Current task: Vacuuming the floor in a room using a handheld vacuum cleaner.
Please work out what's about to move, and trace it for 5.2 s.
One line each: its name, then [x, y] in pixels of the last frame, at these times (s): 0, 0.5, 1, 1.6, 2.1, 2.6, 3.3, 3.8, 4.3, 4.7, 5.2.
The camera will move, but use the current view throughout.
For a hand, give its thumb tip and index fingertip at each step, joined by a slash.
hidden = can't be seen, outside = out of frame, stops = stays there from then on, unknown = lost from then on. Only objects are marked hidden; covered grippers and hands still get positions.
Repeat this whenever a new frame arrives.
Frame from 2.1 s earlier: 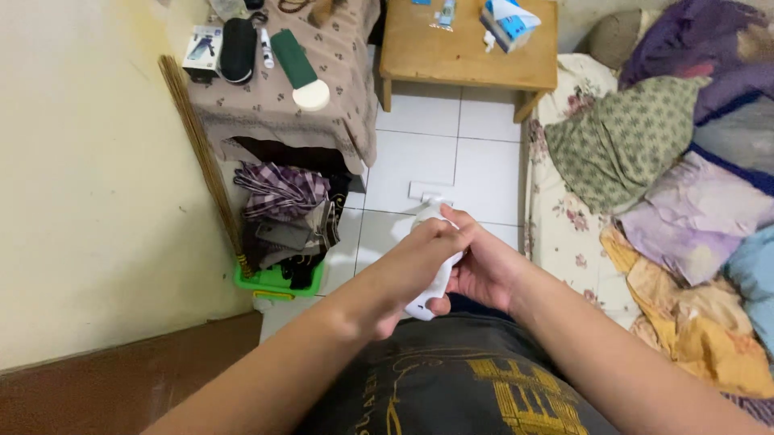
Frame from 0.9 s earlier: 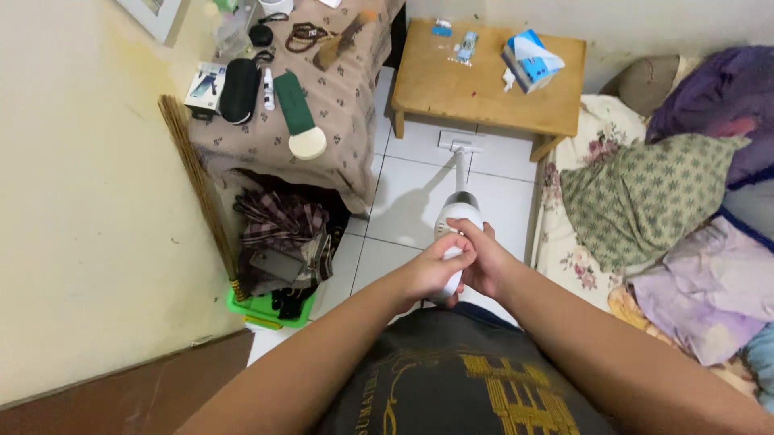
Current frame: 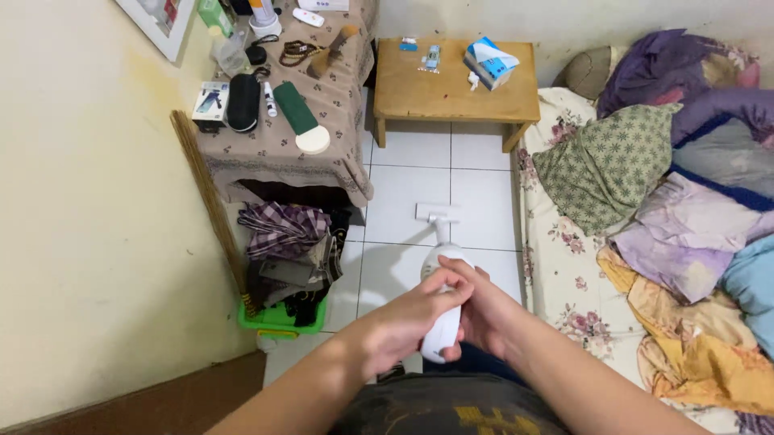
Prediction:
white stick vacuum cleaner: [445, 256] [434, 312] [487, 181] [492, 160] [453, 252] [418, 294] [462, 141] [452, 177] [426, 282] [425, 302] [448, 202]
left hand: [470, 281]/[471, 294] [470, 340]/[474, 348] [519, 202]/[513, 211] [524, 185]/[516, 190] [499, 305]/[481, 292] [444, 370]/[443, 337] [487, 191]/[484, 172] [474, 234]/[470, 211] [460, 356]/[455, 323] [462, 371]/[456, 339] [472, 259]/[471, 235]
right hand: [446, 257]/[437, 278] [453, 310]/[432, 337] [491, 190]/[473, 210] [495, 164]/[512, 178] [462, 253]/[451, 264] [432, 295]/[435, 301] [467, 147]/[458, 170] [455, 185]/[444, 202] [439, 287]/[419, 315] [445, 302]/[421, 328] [458, 207]/[437, 237]

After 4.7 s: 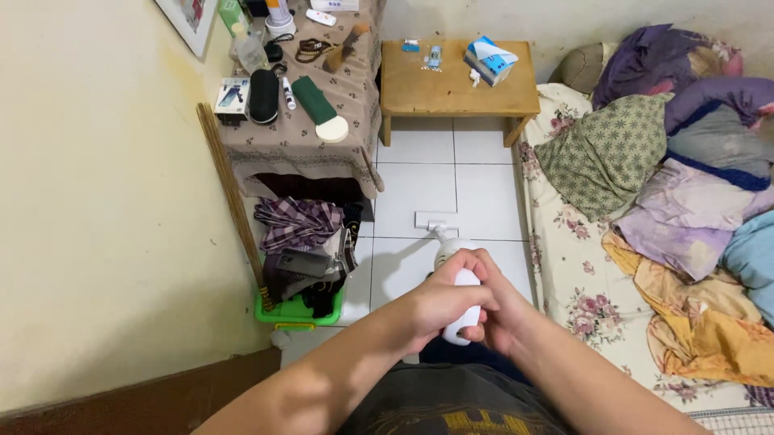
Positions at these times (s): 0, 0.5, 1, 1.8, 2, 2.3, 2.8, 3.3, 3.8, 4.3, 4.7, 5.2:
white stick vacuum cleaner: [453, 249] [465, 170] [469, 134] [441, 233] [439, 241] [440, 227] [455, 138] [467, 131] [451, 187] [435, 233] [438, 171] [447, 106]
left hand: [493, 301]/[485, 277] [491, 215]/[488, 196] [494, 175]/[490, 159] [480, 277]/[474, 263] [475, 290]/[470, 276] [464, 268]/[463, 259] [472, 165]/[472, 160] [486, 158]/[485, 154] [478, 209]/[479, 211] [491, 256]/[472, 264] [477, 195]/[465, 195] [476, 126]/[467, 128]
right hand: [470, 250]/[449, 277] [474, 175]/[454, 206] [474, 137]/[484, 154] [461, 232]/[441, 266] [460, 246]/[434, 280] [450, 230]/[424, 259] [457, 143]/[452, 161] [472, 134]/[470, 151] [467, 190]/[445, 218] [462, 237]/[435, 263] [455, 177]/[432, 205] [455, 113]/[435, 144]

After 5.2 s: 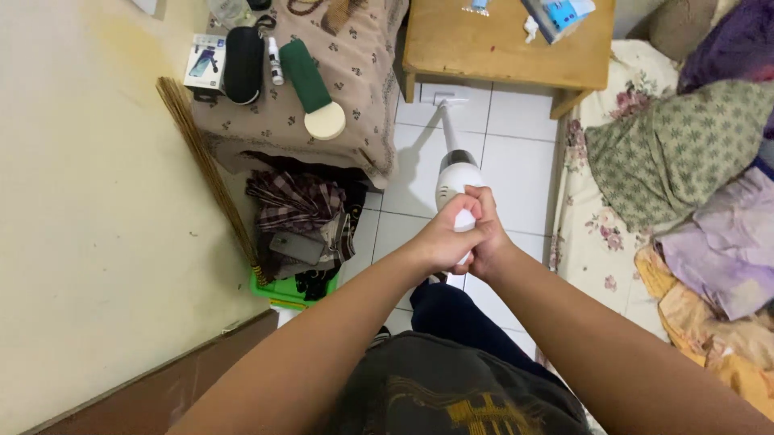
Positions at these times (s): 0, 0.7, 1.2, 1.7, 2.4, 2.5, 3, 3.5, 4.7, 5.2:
white stick vacuum cleaner: [460, 178] [413, 333] [358, 434] [396, 294] [415, 275] [408, 308] outside outside outside outside
left hand: [491, 229]/[479, 222] [448, 403]/[437, 389] outside [433, 368]/[418, 347] [453, 344]/[435, 327] [444, 382]/[427, 362] outside outside outside outside
right hand: [469, 186]/[436, 218] [436, 338]/[406, 355] [398, 425]/[374, 423] [416, 294]/[392, 310] [434, 277]/[401, 296] [429, 307]/[398, 322] outside outside outside outside

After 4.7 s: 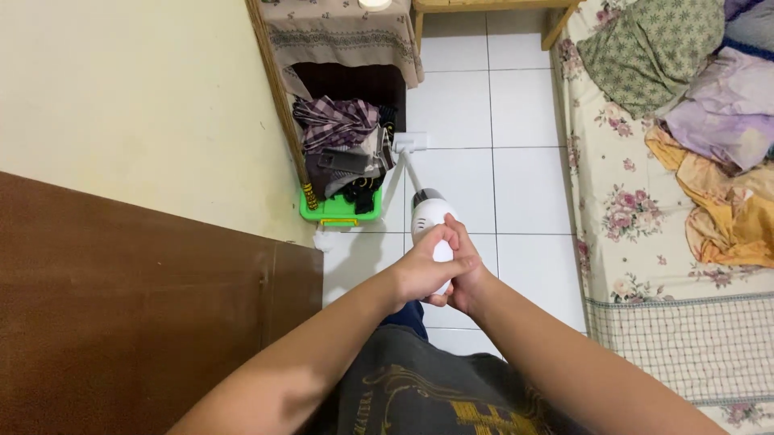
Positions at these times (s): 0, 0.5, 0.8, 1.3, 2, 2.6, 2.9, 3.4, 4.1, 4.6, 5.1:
white stick vacuum cleaner: [431, 213] [468, 286] [501, 368] [471, 293] [444, 214] [516, 365] [543, 385] [498, 251] [490, 223] [589, 371] [574, 322]
left hand: [477, 259]/[455, 253] [521, 338]/[496, 330] [578, 416]/[541, 402] [524, 350]/[498, 336] [476, 265]/[460, 259] outside/[559, 414] outside/[591, 433] [546, 307]/[520, 296] [530, 267]/[512, 268] outside/[624, 413] [624, 381]/[598, 365]
right hand: [451, 215]/[425, 245] [484, 278]/[454, 308] [514, 336]/[485, 370] [485, 286]/[454, 310] [453, 223]/[428, 241] [539, 357]/[506, 375] [571, 382]/[534, 367] [518, 262]/[485, 271] [506, 233]/[477, 249] [604, 365]/[573, 391] [582, 325]/[558, 358]

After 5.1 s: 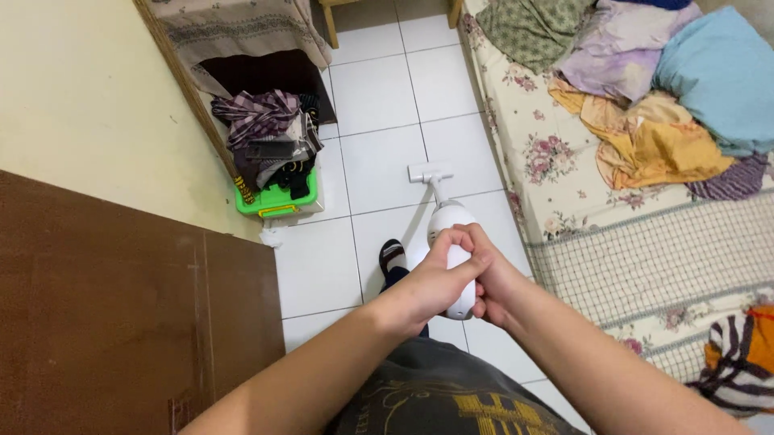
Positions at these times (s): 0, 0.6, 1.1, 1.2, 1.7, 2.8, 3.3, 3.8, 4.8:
white stick vacuum cleaner: [450, 220] [429, 118] [447, 147] [462, 165] [559, 259] [476, 94] [489, 100] [590, 220] [529, 145]
left hand: [486, 254]/[474, 252] [451, 147]/[445, 152] [469, 173]/[468, 176] [471, 197]/[480, 196] [569, 320]/[559, 252] [486, 149]/[500, 113] [499, 153]/[507, 119] [577, 264]/[605, 208] [516, 215]/[530, 157]
right hand: [460, 224]/[446, 256] [438, 125]/[417, 152] [457, 152]/[439, 177] [472, 172]/[452, 197] [568, 262]/[536, 274] [492, 110]/[477, 118] [479, 130]/[495, 128] [593, 260]/[595, 186] [522, 196]/[539, 150]

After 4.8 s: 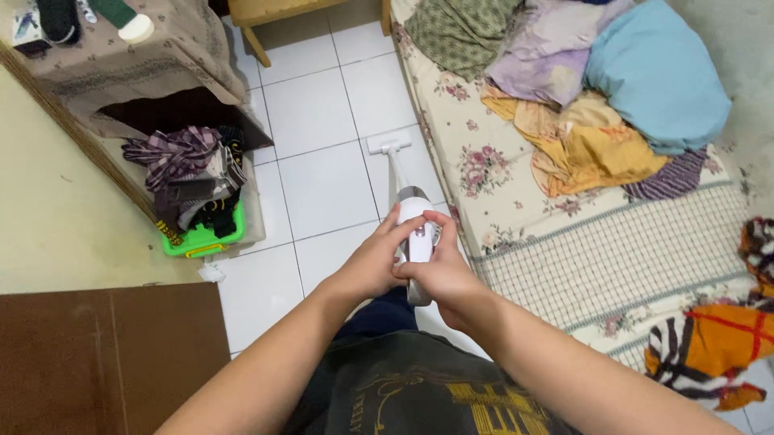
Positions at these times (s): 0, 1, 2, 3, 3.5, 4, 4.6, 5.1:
white stick vacuum cleaner: [415, 210] [470, 220] [486, 246] [437, 62] [425, 12] [412, 51] [395, 13] outside
left hand: [409, 281]/[424, 217] [479, 239]/[452, 227] [511, 274]/[460, 240] [441, 88]/[450, 92] [445, 29]/[445, 48] [436, 53]/[444, 67] outside/[439, 16] outside
right hand: [399, 273]/[424, 215] [465, 271]/[490, 206] [497, 307]/[488, 262] [444, 90]/[458, 77] [440, 20]/[429, 39] [443, 50]/[427, 72] outside/[395, 33] outside

